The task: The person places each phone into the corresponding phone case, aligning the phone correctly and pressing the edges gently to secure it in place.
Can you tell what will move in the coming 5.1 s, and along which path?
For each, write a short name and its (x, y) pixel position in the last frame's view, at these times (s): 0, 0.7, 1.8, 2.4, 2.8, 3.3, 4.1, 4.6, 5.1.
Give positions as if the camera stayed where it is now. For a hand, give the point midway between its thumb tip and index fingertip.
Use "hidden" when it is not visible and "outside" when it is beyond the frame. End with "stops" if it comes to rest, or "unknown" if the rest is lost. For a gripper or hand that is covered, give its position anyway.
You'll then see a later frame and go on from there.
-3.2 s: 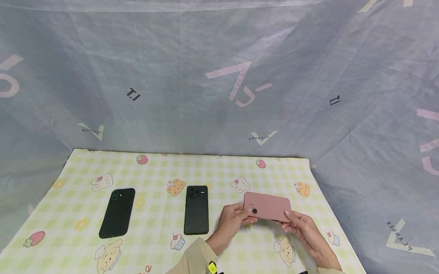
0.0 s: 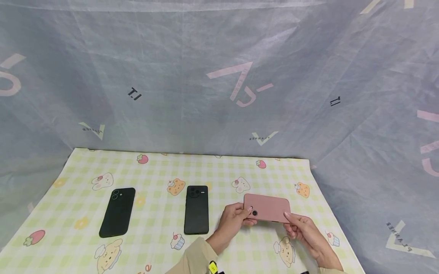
phone in pink case: (267, 208) (267, 207) (267, 207) (268, 208) (268, 209) (268, 209) (270, 217) stops

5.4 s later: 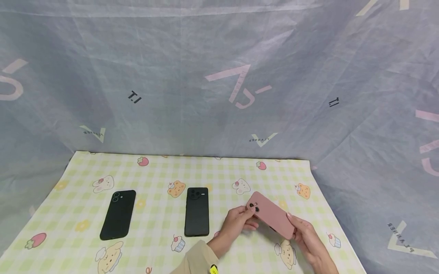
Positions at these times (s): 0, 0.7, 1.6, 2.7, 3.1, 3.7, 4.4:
phone in pink case: (271, 215) (265, 214) (265, 214) (266, 202) (266, 202) (264, 203) (263, 204)
right hand: (285, 216) (277, 222) (273, 220) (274, 205) (274, 206) stops

